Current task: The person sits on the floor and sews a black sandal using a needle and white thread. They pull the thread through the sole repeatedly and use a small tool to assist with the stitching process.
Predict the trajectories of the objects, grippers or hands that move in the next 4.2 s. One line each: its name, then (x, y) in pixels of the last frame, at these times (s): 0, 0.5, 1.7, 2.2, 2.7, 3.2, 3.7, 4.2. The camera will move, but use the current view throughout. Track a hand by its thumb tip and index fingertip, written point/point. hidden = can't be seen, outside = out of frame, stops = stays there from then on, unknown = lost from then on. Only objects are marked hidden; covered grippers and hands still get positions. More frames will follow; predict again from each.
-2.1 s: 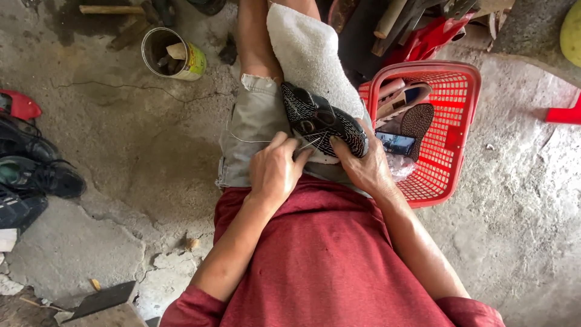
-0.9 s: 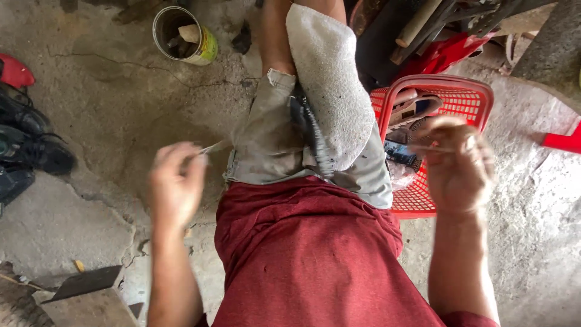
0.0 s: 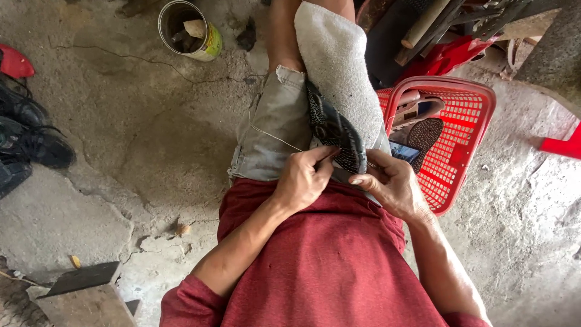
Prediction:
black sandal with white stitching: (336, 130) (354, 122) (353, 119) (341, 124) (333, 121) (335, 128) (332, 137) (332, 127)
small stitching awl: (327, 157) (349, 151) (354, 140) hidden hidden hidden hidden hidden
left hand: (330, 157)/(344, 156) (345, 155)/(354, 149) (335, 158)/(352, 144) (325, 155)/(341, 149) (325, 154)/(338, 151) (328, 160)/(339, 160) (325, 157)/(343, 155) (333, 152)/(346, 156)
right hand: (351, 182)/(355, 158) (368, 153)/(378, 161) (366, 151)/(371, 161) (356, 163)/(364, 159) (347, 162)/(354, 143) (355, 176)/(359, 146) (344, 177)/(349, 151) (351, 178)/(355, 144)

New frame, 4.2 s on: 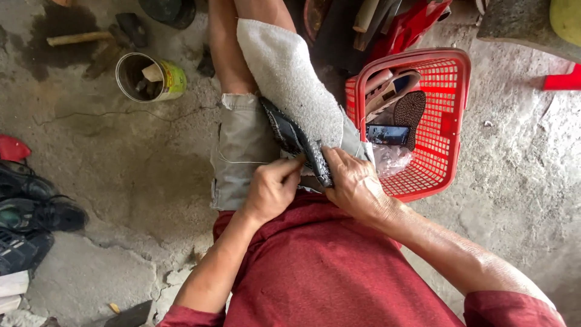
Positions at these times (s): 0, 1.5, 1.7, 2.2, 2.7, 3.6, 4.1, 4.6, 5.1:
black sandal with white stitching: (296, 140) (259, 162) (259, 161) (260, 159) (261, 161) (262, 162) (262, 162) (262, 162) (297, 142)
white thread: (241, 162) (349, 142) (347, 143) (344, 146) (340, 151) (298, 161) (233, 175) (232, 170) (235, 169)
small stitching awl: hidden hidden hidden hidden hidden (213, 197) (209, 205) (224, 186) (245, 179)
left hand: (300, 167)/(312, 167) (262, 189)/(253, 191) (262, 188)/(253, 189) (254, 184)/(239, 200) (254, 182)/(248, 190) (232, 197)/(216, 214) (228, 198)/(224, 203) (236, 185)/(237, 177) (258, 173)/(263, 167)
right hand: (329, 185)/(323, 151) (292, 169)/(285, 161) (286, 174)/(275, 163) (283, 178)/(271, 145) (283, 185)/(270, 162) (317, 169)/(320, 147) (284, 176)/(287, 169) (321, 196)/(307, 211) (314, 175)/(316, 152)

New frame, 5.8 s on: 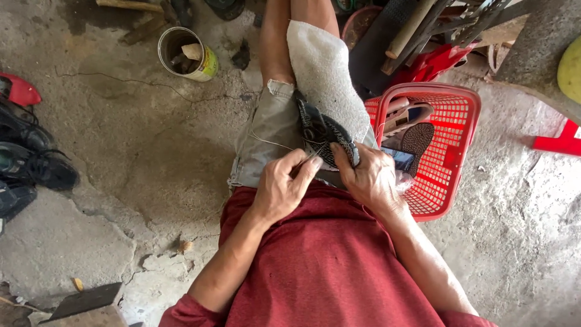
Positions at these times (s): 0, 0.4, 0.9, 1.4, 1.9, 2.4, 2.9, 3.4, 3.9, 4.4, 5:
black sandal with white stitching: (326, 131) (330, 133) (334, 131) (303, 139) (303, 139) (315, 132) (338, 134) (348, 128) (344, 125) stops
white thread: (271, 143) (277, 143) (266, 140) (252, 172) (324, 144) (265, 158) (273, 148) stops
small stitching awl: (310, 157) (310, 157) (311, 146) (300, 153) (289, 161) hidden hidden hidden (313, 155) (352, 140) (350, 142)
left hand: (316, 161)/(314, 176) (310, 161)/(294, 178) (308, 150)/(304, 151) (225, 194)/(225, 206) (297, 165)/(296, 152) (314, 167)/(325, 162) (329, 160)/(341, 155) (346, 158)/(360, 147) (304, 167)/(313, 143) (332, 161)/(350, 145) (331, 163)/(351, 144)
right hand: (339, 144)/(349, 165) (340, 139)/(355, 165) (342, 138)/(356, 165) (420, 150)/(404, 173) (328, 152)/(327, 134) (344, 180)/(342, 134) (372, 155)/(371, 179) (365, 158)/(373, 175) (375, 146)/(369, 158) (367, 145)/(365, 164) (365, 148)/(364, 170)

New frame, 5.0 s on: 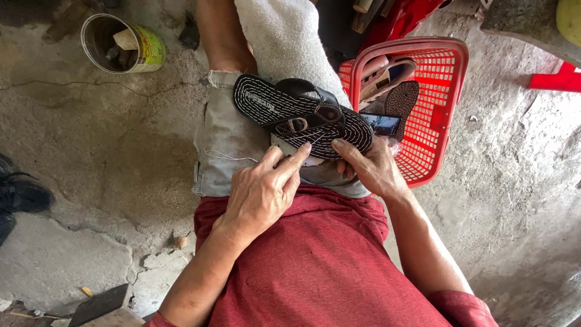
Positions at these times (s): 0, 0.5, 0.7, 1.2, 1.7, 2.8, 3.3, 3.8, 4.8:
black sandal with white stitching: (303, 116) (296, 126) (285, 130) (283, 137) (281, 138) (263, 142) (261, 141) (254, 145) (254, 145)
white thread: (231, 157) (231, 157) (231, 157) (231, 157) (231, 157) (288, 156) (288, 156) (293, 150) (217, 168)
small stitching awl: (312, 143) (302, 150) hidden hidden hidden hidden hidden (185, 189) hidden
left hand: (294, 169)/(314, 145) (278, 174)/(301, 157) (266, 172)/(286, 158) (274, 164)/(288, 160) (279, 159)/(291, 161) (260, 163)/(251, 177) (257, 169)/(252, 177) (209, 188)/(186, 198) (211, 181)/(194, 196)
right hand: (332, 142)/(335, 166) (322, 164)/(328, 146) (307, 175)/(310, 152) (306, 182)/(308, 151) (306, 186)/(306, 147) (302, 164)/(298, 159) (303, 168)/(290, 143) (348, 124)/(350, 100) (370, 128)/(412, 113)

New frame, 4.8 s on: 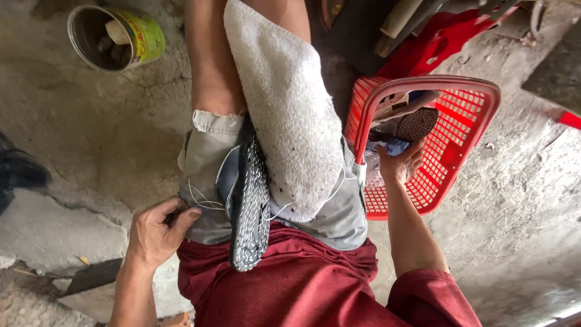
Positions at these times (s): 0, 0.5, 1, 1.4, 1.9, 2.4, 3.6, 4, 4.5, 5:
black sandal with white stitching: (247, 195) (247, 195) (247, 195) (247, 195) (247, 195) (232, 226) (297, 176) (295, 177) (288, 176) (285, 178)
white thread: (205, 200) (205, 200) (205, 200) (293, 191) (213, 190) (208, 219) (200, 216) (275, 221) (271, 215) (270, 199)
small stitching awl: hidden hidden hidden (182, 227) (203, 212) (194, 231) hidden (279, 239) (263, 227) (260, 217)
left hand: (197, 213)/(180, 224) (196, 208)/(185, 223) (189, 197)/(187, 220) (203, 220)/(200, 225) (221, 213)/(223, 207) (214, 229)/(218, 215) (294, 235)/(292, 232) (283, 253)/(274, 252) (265, 238)/(250, 247) (272, 222)/(273, 218)
right hand: (377, 145)/(426, 138) (403, 154)/(429, 137) (411, 152)/(430, 137) (409, 161)/(411, 146) (265, 206)/(273, 200) (218, 279)/(230, 230) (310, 212)/(317, 198) (302, 208)/(315, 199) (295, 214)/(305, 202) (292, 223)/(301, 207)

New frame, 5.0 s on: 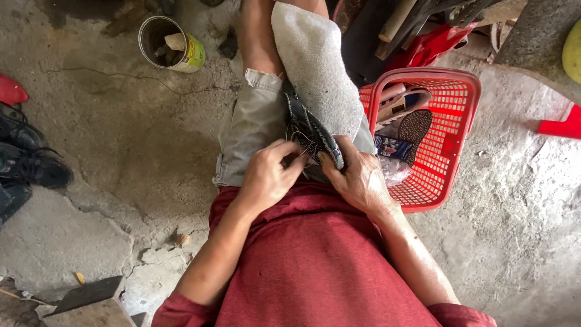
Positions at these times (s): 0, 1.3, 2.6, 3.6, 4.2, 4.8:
black sandal with white stitching: (313, 132) (282, 136) (282, 136) (282, 136) (285, 131) (296, 135)
white thread: (302, 144) (238, 117) (222, 93) (251, 116) (271, 138) (274, 131)
small stitching awl: (295, 155) (231, 159) (241, 166) (256, 171) hidden hidden
left hand: (306, 158)/(306, 157) (237, 152)/(238, 155) (249, 162)/(239, 172) (265, 170)/(272, 171) (277, 167)/(286, 170) (295, 172)/(306, 171)
right hand: (323, 159)/(330, 148) (224, 144)/(221, 146) (224, 118)/(223, 94) (307, 155)/(310, 154) (301, 181)/(301, 171) (303, 181)/(329, 184)

